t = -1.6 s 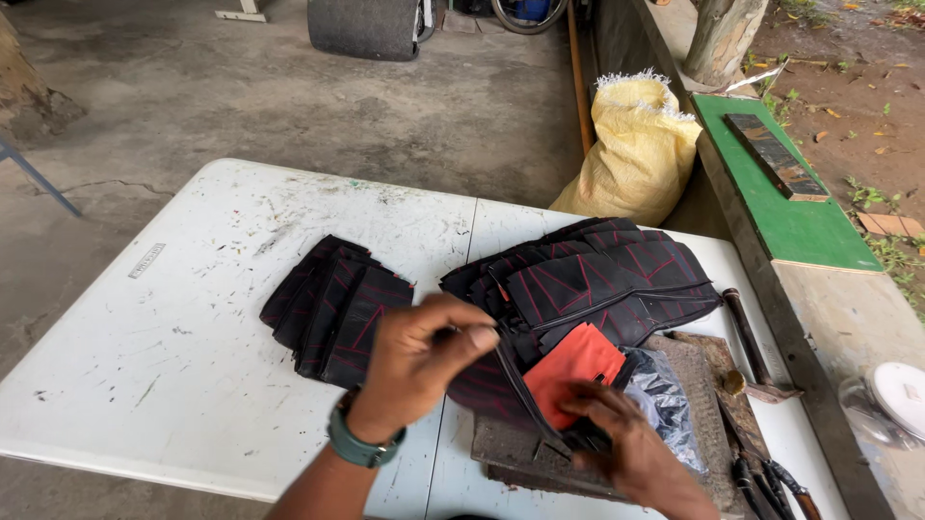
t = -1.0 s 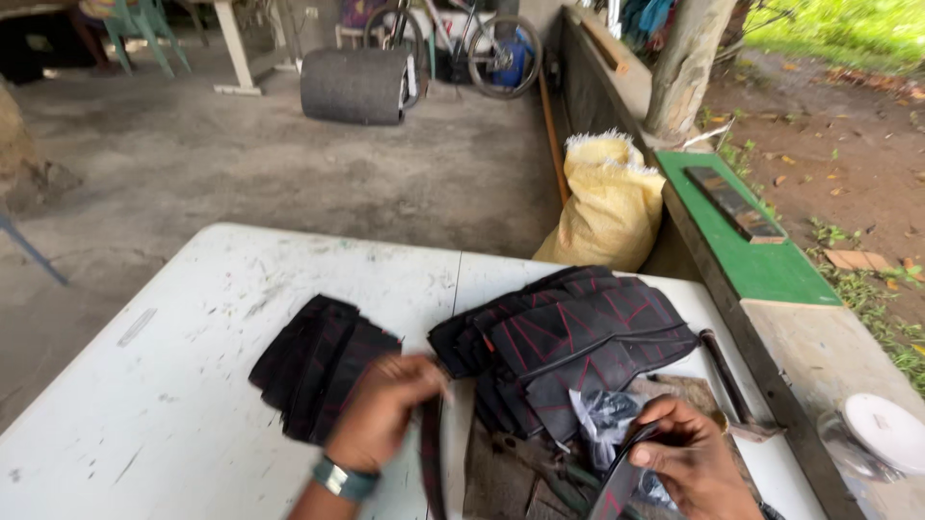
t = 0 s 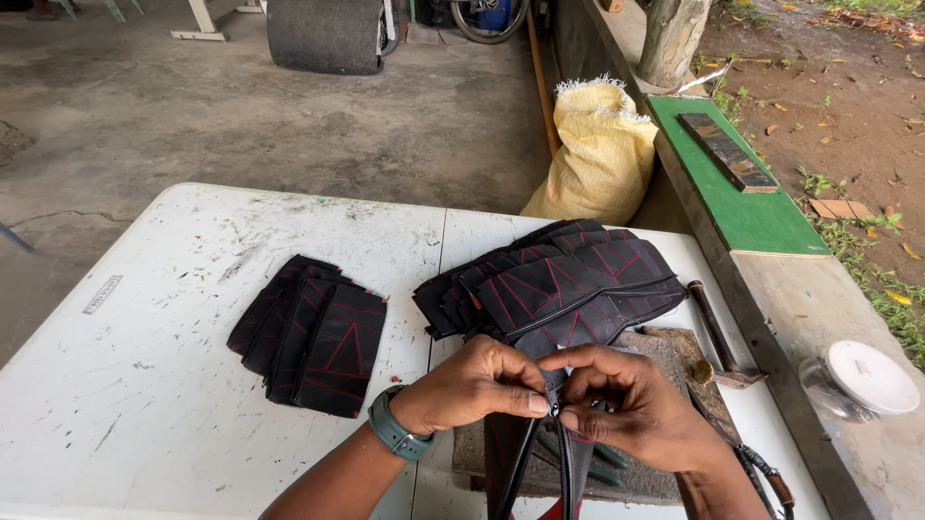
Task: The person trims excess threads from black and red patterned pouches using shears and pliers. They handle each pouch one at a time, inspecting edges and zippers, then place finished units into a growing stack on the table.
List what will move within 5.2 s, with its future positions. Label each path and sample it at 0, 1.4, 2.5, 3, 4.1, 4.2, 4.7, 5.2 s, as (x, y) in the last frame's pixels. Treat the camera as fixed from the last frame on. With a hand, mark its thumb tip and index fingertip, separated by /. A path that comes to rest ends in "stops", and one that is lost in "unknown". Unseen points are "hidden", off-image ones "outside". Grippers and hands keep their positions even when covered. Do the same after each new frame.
black pouch with red stitching and orange lining: (532, 459) (539, 466) (536, 464) (506, 416) (518, 429) (513, 424) (588, 423) (558, 428)
left hand: (540, 408)/(539, 410) (545, 409)/(553, 404) (532, 388)/(540, 388) (488, 306)/(493, 311) (513, 324)/(516, 328) (529, 322)/(531, 327) (591, 390)/(594, 357) (575, 443)/(563, 399)
right hand: (560, 424)/(543, 373) (577, 422)/(568, 387) (563, 438)/(569, 431) (564, 418)/(589, 381) (556, 400)/(580, 386) (557, 415)/(574, 383) (612, 373)/(604, 375) (582, 420)/(571, 411)

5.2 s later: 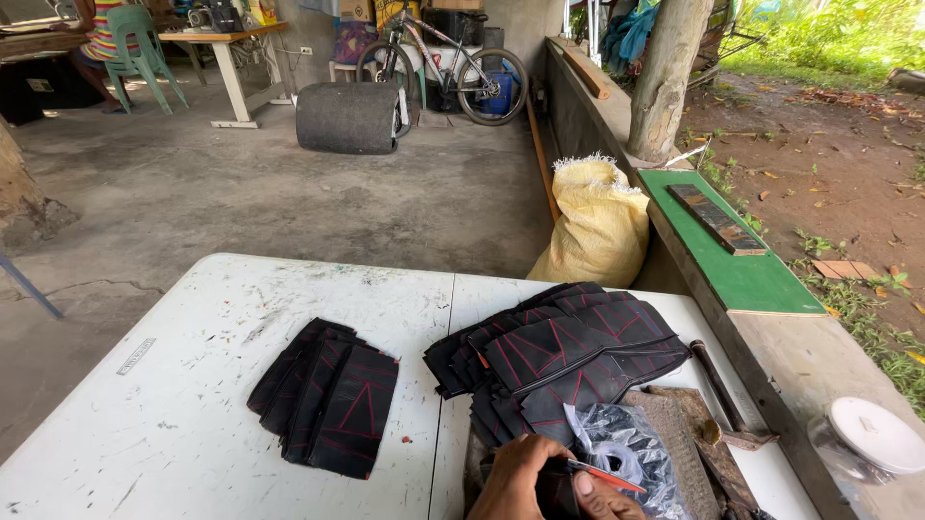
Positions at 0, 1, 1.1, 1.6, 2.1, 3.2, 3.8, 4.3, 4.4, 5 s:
black pouch with red stitching and orange lining: (564, 488) (531, 481) (534, 478) (525, 475) (518, 479) (511, 487) (529, 467) (526, 406) (527, 410) (512, 378)
left hand: (577, 500)/(566, 455) (535, 501)/(532, 477) (533, 504)/(530, 480) (518, 487)/(516, 476) (502, 475)/(499, 463) (492, 438)/(500, 456) (530, 434)/(527, 401) (502, 384)/(497, 373) (492, 375)/(491, 364) (434, 390)/(435, 394)
right hand: (590, 482)/(579, 473) (549, 492)/(543, 480) (547, 493)/(543, 479) (537, 489)/(541, 478) (519, 483)/(527, 470) (527, 448)/(540, 443) (531, 439)/(540, 413) (583, 449)/(594, 412) (564, 460)/(577, 429) (556, 459)/(561, 434)

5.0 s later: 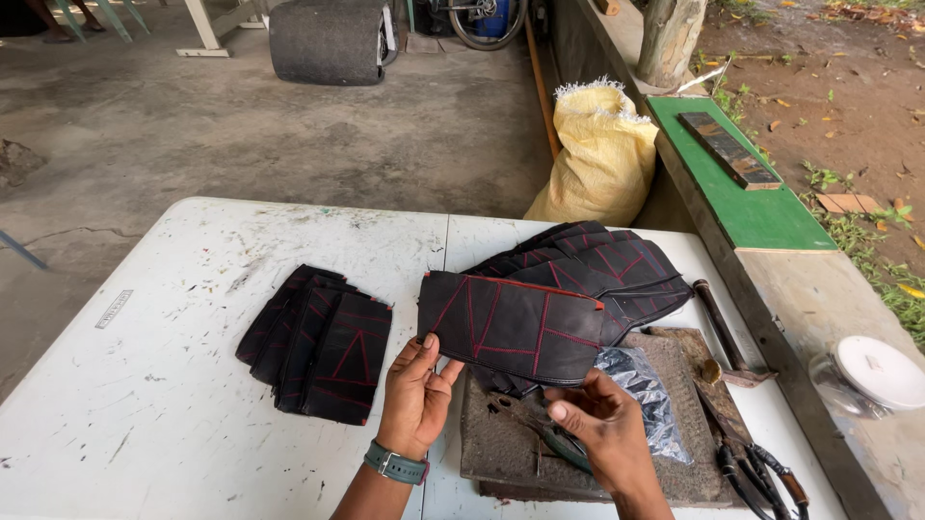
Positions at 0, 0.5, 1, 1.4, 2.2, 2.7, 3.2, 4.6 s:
black pouch with red stitching and orange lining: (509, 326) (506, 340) (499, 341) (493, 348) (533, 338) (545, 345) (527, 351) (518, 363)
green-handled pliers: (556, 439) (556, 439) (556, 439) (556, 439) (556, 439) (556, 439) (556, 439) (608, 387)
left hand: (427, 340)/(428, 344) (426, 343)/(430, 347) (425, 347)/(428, 348) (425, 356)/(429, 354) (472, 343)/(470, 328) (492, 351)/(491, 337) (458, 347)/(455, 335) (496, 401)/(495, 378)
right hand: (553, 406)/(559, 382) (562, 386)/(564, 395) (552, 400)/(562, 388) (551, 402)/(557, 392) (559, 396)/(548, 387) (561, 393)/(551, 388) (563, 406)/(554, 392) (610, 420)/(601, 419)

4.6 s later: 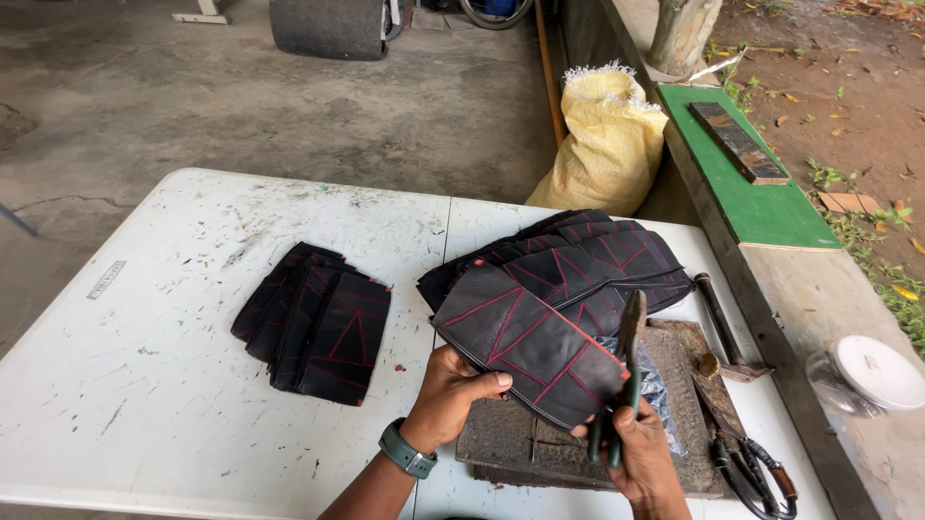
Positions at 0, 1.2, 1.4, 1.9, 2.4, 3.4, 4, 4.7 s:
black pouch with red stitching and orange lining: (529, 347) (478, 294) (472, 291) (473, 288) (472, 289) (481, 280) (486, 282) (552, 420)
green-handled pliers: (622, 376) (589, 410) (562, 425) (552, 430) (555, 428) (554, 401) (540, 413) (656, 359)
left hand: (507, 382)/(507, 360) (482, 329)/(477, 301) (482, 331)/(473, 301) (494, 340)/(488, 313) (489, 332)/(483, 309) (505, 328)/(496, 306) (437, 251)/(444, 237) (560, 397)/(550, 396)
right hand: (617, 409)/(608, 408) (580, 468)/(566, 436) (583, 485)/(554, 438) (576, 479)/(544, 434) (570, 484)/(543, 435) (569, 441)/(569, 425) (572, 469)/(561, 454) (610, 406)/(606, 393)

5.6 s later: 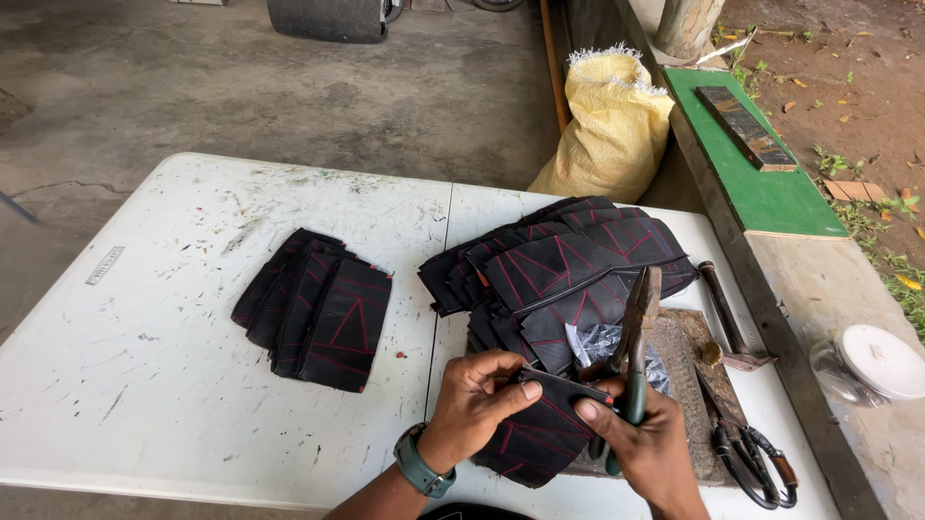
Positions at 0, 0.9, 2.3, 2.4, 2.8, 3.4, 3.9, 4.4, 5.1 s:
black pouch with red stitching and orange lining: (538, 429) (561, 401) (465, 379) (461, 380) (442, 381) (512, 390) (519, 393) (521, 401) (504, 420)
green-handled pliers: (630, 361) (643, 399) (633, 380) (627, 379) (609, 380) (618, 378) (619, 374) (620, 383) (582, 403)
left hand: (538, 388)/(536, 374) (562, 402)/(553, 376) (560, 393)/(555, 366) (556, 392)/(550, 365) (541, 386)/(537, 365) (549, 381)/(541, 360) (549, 389)/(539, 367) (555, 399)/(547, 374) (522, 403)/(516, 382)
right hand: (585, 406)/(587, 399) (692, 443)/(684, 396) (721, 407)/(694, 371) (720, 409)/(696, 377) (683, 408)/(667, 382) (668, 410)/(672, 366) (673, 415)/(671, 369) (670, 426)/(669, 382) (621, 434)/(630, 414)

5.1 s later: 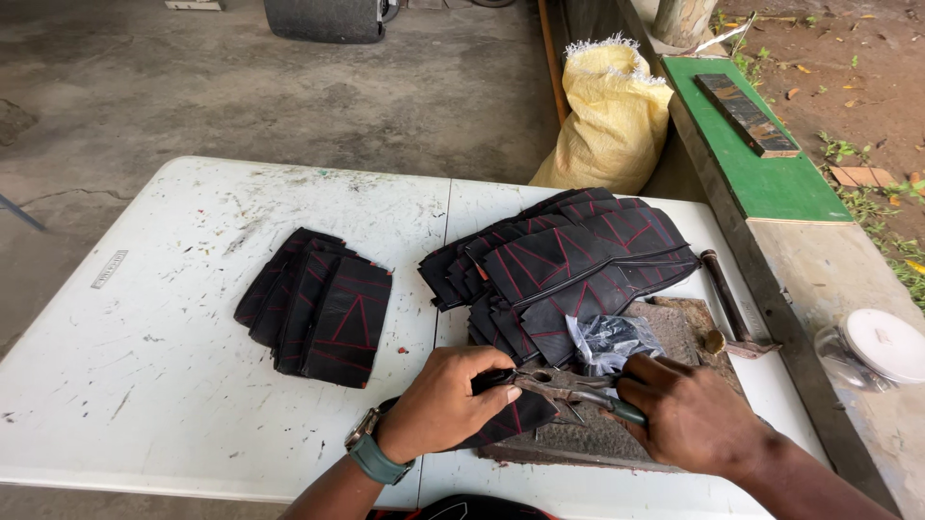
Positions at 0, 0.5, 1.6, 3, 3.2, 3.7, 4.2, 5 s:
black pouch with red stitching and orange lining: (499, 409) (464, 398) (502, 407) (516, 438) (513, 429) (519, 434) (512, 436) (511, 433)
large black-handled shears: (755, 466) (755, 466) (753, 374) (657, 369) (685, 339) (556, 321) (657, 371) (710, 357)
left hand: (516, 392)/(510, 371) (468, 365)/(463, 347) (507, 377)/(509, 333) (517, 417)/(550, 362) (537, 414)/(546, 368) (554, 405)/(559, 350) (523, 411)/(547, 365) (530, 410)/(539, 357)
right hand: (617, 419)/(627, 399) (562, 417)/(587, 397) (747, 401)/(776, 392) (692, 388)/(713, 358) (646, 373)/(670, 350) (562, 359)/(580, 334) (673, 394)/(696, 359) (719, 378)/(740, 364)

